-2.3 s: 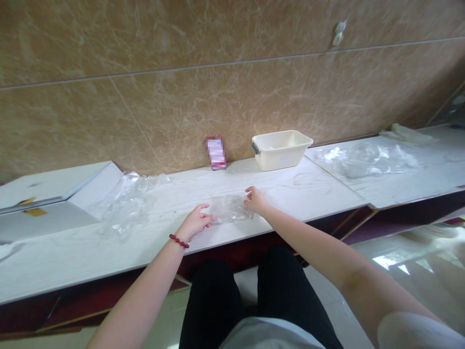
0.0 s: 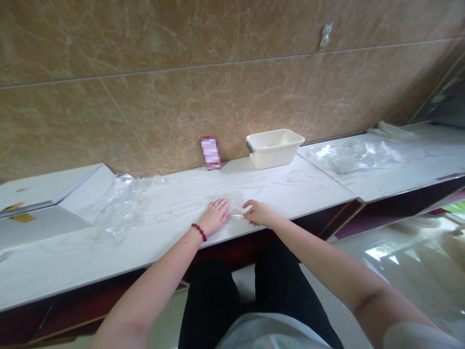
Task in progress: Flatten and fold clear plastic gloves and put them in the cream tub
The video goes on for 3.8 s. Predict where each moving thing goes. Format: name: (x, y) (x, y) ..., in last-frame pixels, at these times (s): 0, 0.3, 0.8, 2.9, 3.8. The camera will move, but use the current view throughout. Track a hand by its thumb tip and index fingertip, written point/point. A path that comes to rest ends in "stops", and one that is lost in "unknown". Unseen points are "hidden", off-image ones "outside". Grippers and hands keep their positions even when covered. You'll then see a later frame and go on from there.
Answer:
right hand: (245, 215)/(243, 209) (244, 201)/(241, 197) (237, 208)/(237, 197) (246, 190)/(240, 183) (227, 207)/(228, 195)

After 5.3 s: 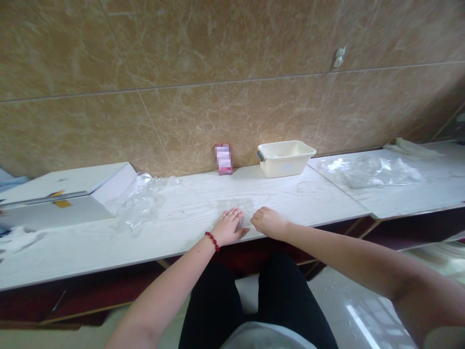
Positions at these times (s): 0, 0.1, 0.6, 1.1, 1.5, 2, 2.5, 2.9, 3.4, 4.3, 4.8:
clear plastic glove: (242, 211) (242, 212) (244, 211) (240, 188) (223, 186) (224, 193) (224, 195) (224, 194) (225, 190) stops
right hand: (256, 225)/(255, 224) (255, 223)/(254, 222) (253, 212)/(250, 212) (257, 177)/(246, 189) (239, 172)/(229, 184) (234, 187)/(232, 187) (234, 186)/(232, 185) (234, 187)/(231, 185) (235, 183)/(232, 181) (238, 184)/(237, 182) (238, 183)/(239, 182)

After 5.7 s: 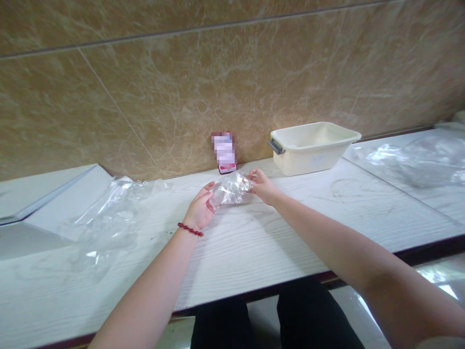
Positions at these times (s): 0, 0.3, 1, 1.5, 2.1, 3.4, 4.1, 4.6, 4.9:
clear plastic glove: (231, 190) (227, 187) (229, 188) (229, 192) (232, 194) (232, 205) (227, 192) (239, 196) (237, 191)
left hand: (214, 193)/(215, 183) (211, 191)/(212, 180) (218, 196)/(217, 182) (218, 198)/(218, 183) (220, 203)/(225, 188) (232, 214)/(233, 194) (225, 206)/(210, 185) (236, 213)/(243, 190) (242, 211)/(245, 195)
right hand: (244, 183)/(250, 177) (239, 188)/(241, 187) (240, 187)/(243, 185) (241, 191)/(241, 187) (241, 187)/(244, 185) (237, 201)/(235, 191) (244, 182)/(238, 182) (238, 189)/(237, 190) (241, 191)/(237, 187)

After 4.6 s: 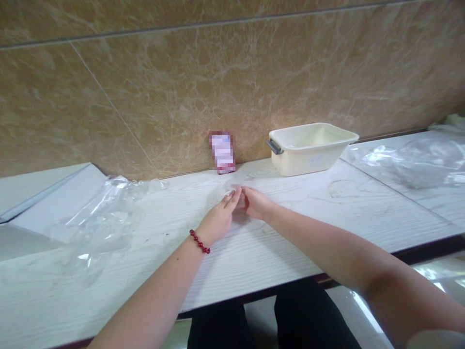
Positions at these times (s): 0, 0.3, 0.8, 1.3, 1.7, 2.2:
clear plastic glove: (238, 197) (236, 191) (228, 197) (229, 198) (225, 194) (233, 196)
left hand: (234, 214)/(241, 190) (240, 212)/(243, 196) (221, 192)/(214, 178) (225, 196)/(222, 184) (223, 198)/(218, 181) (231, 202)/(221, 179)
right hand: (236, 189)/(235, 191) (239, 191)/(235, 187) (233, 199)/(225, 192) (229, 200)/(223, 195) (231, 195)/(225, 195) (234, 194)/(233, 192)

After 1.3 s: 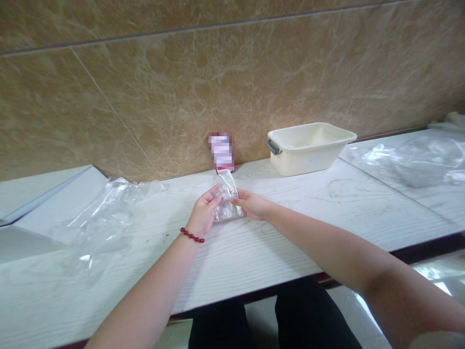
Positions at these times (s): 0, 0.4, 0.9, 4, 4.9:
clear plastic glove: (227, 199) (224, 195) (231, 197) (300, 144) hidden
left hand: (224, 197)/(221, 185) (222, 198)/(217, 181) (230, 203)/(219, 179) (225, 194)/(228, 190) (227, 197)/(231, 193)
right hand: (228, 201)/(222, 196) (229, 196)/(224, 195) (233, 194)/(232, 193) (308, 116)/(307, 123) (235, 190)/(233, 191)

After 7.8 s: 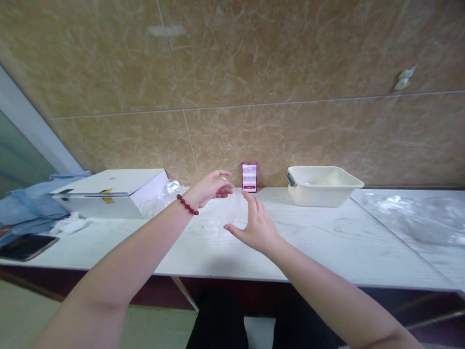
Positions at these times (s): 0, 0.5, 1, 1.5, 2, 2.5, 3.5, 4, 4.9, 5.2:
clear plastic glove: (224, 213) (250, 223) (257, 214) (256, 187) (261, 181) (255, 220) (257, 231) (253, 228) (266, 222) (268, 223)
left hand: (230, 182)/(231, 176) (238, 195)/(232, 195) (238, 179)/(236, 180) (245, 180)/(241, 182) (240, 170)/(241, 167) (242, 199)/(242, 198) (276, 272)/(269, 246) (280, 275)/(271, 249) (250, 214)/(252, 206) (254, 217)/(249, 207)
right hand: (230, 225)/(241, 193) (266, 196)/(265, 196) (260, 181)/(261, 183) (269, 171)/(265, 171) (275, 160)/(271, 160) (273, 200)/(268, 193) (263, 232)/(254, 224) (253, 223)/(248, 212) (284, 212)/(289, 216) (282, 218)/(285, 220)

